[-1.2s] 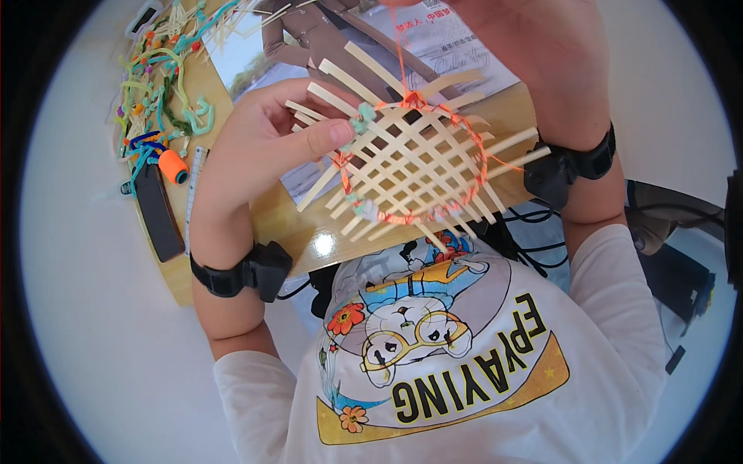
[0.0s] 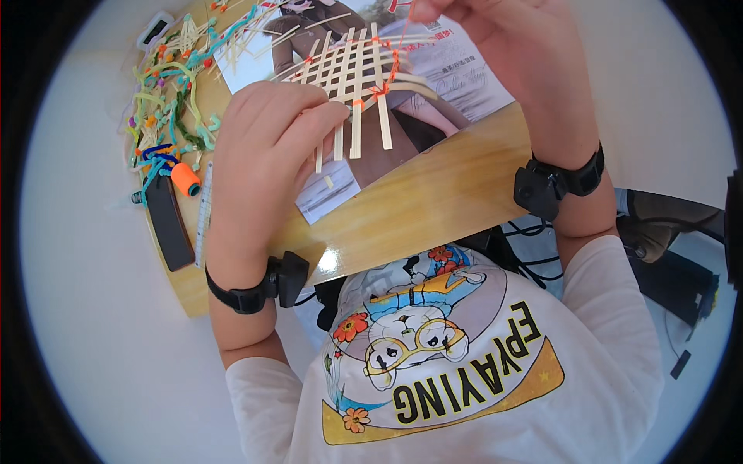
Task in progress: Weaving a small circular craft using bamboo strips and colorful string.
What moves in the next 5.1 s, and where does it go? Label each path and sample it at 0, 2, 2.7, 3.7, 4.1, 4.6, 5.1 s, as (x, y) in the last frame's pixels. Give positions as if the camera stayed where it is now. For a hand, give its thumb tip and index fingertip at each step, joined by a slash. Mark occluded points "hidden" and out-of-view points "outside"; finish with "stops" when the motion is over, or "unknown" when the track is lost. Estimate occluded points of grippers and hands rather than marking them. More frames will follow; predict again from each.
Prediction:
woven bamboo lattice with orange string rim: (346, 79) (347, 134) (324, 158) (351, 192) (383, 193) (396, 190) (415, 184)
left hand: (321, 135)/(337, 109) (309, 114)/(292, 61) (322, 72)/(312, 55) (345, 115)/(342, 87) (356, 116)/(357, 91) (343, 107)/(341, 101) (350, 111)/(347, 107)
right hand: outside (361, 67)/(325, 100) (348, 85)/(333, 90) (377, 90)/(357, 90) (380, 96)/(359, 97) (384, 96)/(368, 93) (392, 83)/(386, 76)

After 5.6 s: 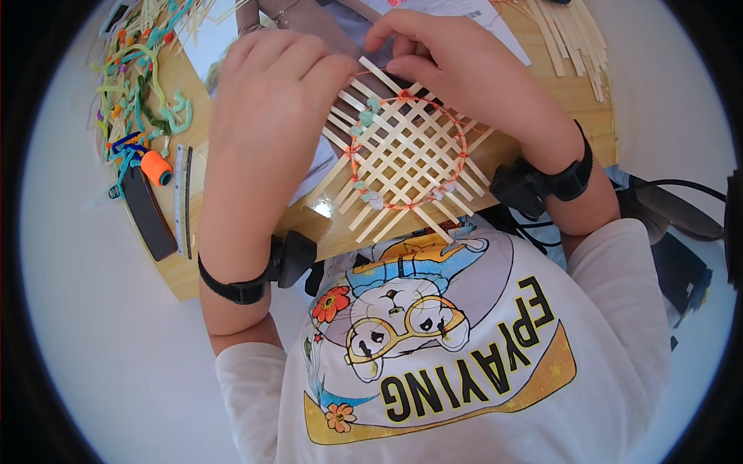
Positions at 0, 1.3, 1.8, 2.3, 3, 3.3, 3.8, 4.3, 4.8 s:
woven bamboo lattice with orange string rim: (406, 151) (408, 154) (410, 155) (409, 154) (403, 164) (395, 162) (392, 163) (387, 152) (386, 153)
left hand: (331, 79)/(336, 66) (388, 93)/(380, 78) (390, 92)/(384, 58) (391, 98)/(392, 57) (397, 80)/(391, 70) (383, 70)/(379, 59) (384, 87)/(385, 72) (375, 78)/(371, 67) (378, 87)/(377, 71)
right hand: (391, 61)/(377, 45) (409, 74)/(384, 55) (409, 91)/(402, 66) (412, 93)/(414, 84) (433, 95)/(430, 94) (420, 81)/(410, 76) (412, 76)/(412, 73) (406, 69)/(405, 65) (400, 77)/(399, 73)

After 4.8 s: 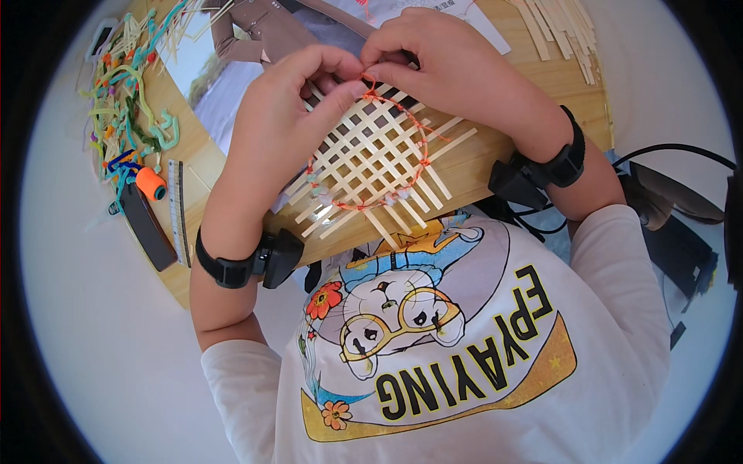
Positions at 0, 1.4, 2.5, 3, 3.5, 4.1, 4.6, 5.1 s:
woven bamboo lattice with orange string rim: (367, 152) (381, 160) (376, 162) (350, 115) (328, 119) (334, 123) (334, 128) (334, 132)
left hand: (353, 87)/(352, 71) (308, 154)/(309, 112) unknown
right hand: (375, 74)/(375, 70) (378, 114)/(370, 95) (378, 112)/(373, 95) (373, 68)/(349, 34) (350, 68)/(328, 26) (355, 78)/(320, 45) (357, 82)/(322, 45) (354, 87)/(321, 58)

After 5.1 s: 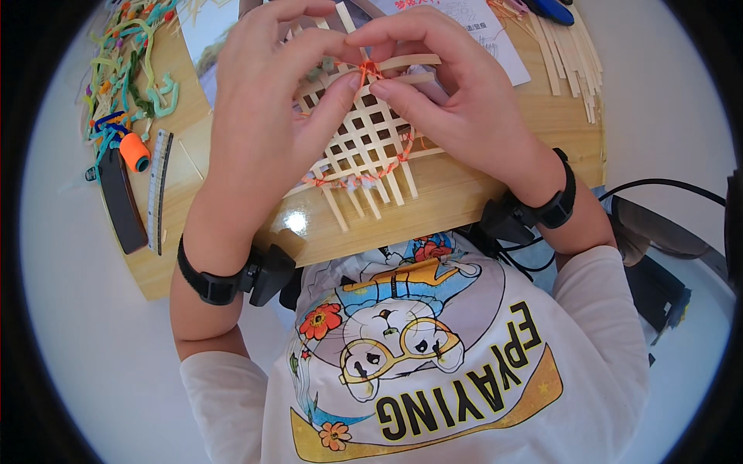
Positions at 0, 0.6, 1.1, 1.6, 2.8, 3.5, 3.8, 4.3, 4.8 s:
woven bamboo lattice with orange string rim: (351, 128) (350, 113) (353, 113) (349, 118) (341, 147) (345, 146) (350, 143) (367, 148) (373, 152)
left hand: (345, 77)/(346, 46) (354, 94)/(349, 79) (331, 86)/(322, 76) (291, 61)/(283, 53) (333, 75)/(326, 61) (313, 66)/(321, 51) (302, 64)/(292, 13) (330, 107)/(325, 25) (334, 113)/(342, 17)
right hand: (381, 86)/(359, 47) (380, 74)/(363, 34) (381, 71)/(364, 39) (380, 73)/(365, 42) (360, 81)/(346, 60) (368, 79)/(347, 60) (373, 70)/(366, 67) (398, 32)/(383, 36) (387, 39)/(373, 47)

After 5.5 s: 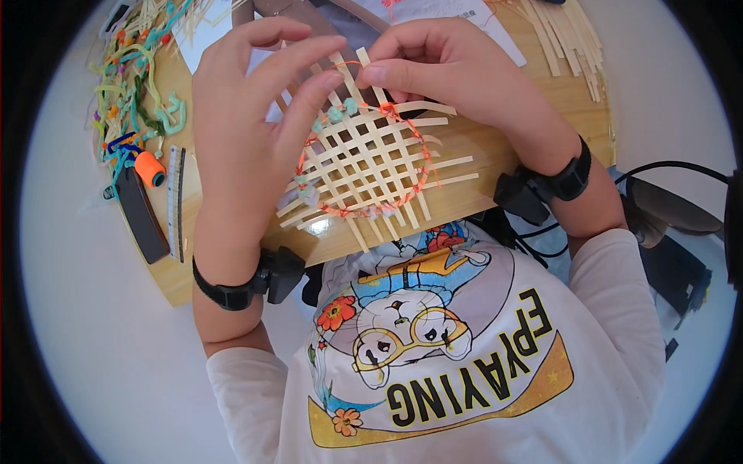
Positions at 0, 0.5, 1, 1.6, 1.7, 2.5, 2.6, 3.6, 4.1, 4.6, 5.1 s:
woven bamboo lattice with orange string rim: (362, 159) (362, 157) (359, 160) (366, 166) (367, 167) (375, 185) stops
left hand: (324, 82)/(330, 40) (339, 106)/(342, 93) (323, 83)/(320, 58) (355, 90)/(342, 63) (352, 91)/(339, 67) (347, 122)/(339, 115) (347, 125)/(341, 118) (365, 122)/(364, 108) (360, 112)/(363, 93) (368, 119)/(375, 101) (359, 105)/(346, 43)
right hand: (363, 80)/(362, 86) (355, 77)/(354, 83) (356, 75)/(354, 86) (359, 78)/(356, 96) (357, 78)/(356, 97) (369, 92)/(360, 92) (373, 91)/(363, 91) (386, 100)/(366, 101) (386, 92)/(363, 88) (388, 91)/(359, 87) (402, 99)/(365, 87)

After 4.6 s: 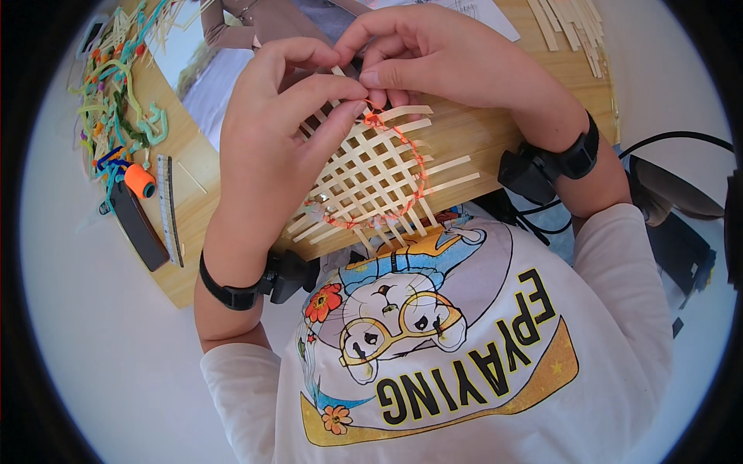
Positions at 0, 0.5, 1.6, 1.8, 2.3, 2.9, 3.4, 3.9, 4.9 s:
woven bamboo lattice with orange string rim: (363, 173) (360, 173) (359, 179) (359, 180) (347, 160) (336, 166) (339, 165) (346, 168) (345, 170)
left hand: (350, 108)/(354, 89) (339, 94)/(318, 31) (349, 104)/(345, 39) (347, 106)/(340, 42) (311, 82)/(292, 16) (311, 88)/(288, 11) (312, 89)/(291, 10) (317, 90)/(305, 14) (305, 101)/(283, 19)
right hand: (367, 78)/(338, 76) (383, 84)/(344, 74) (373, 89)/(331, 78) (373, 73)/(337, 63) (361, 59)/(365, 80) (341, 93)/(349, 95) (356, 79)/(364, 85) (373, 83)/(376, 91) (359, 61)/(370, 82)

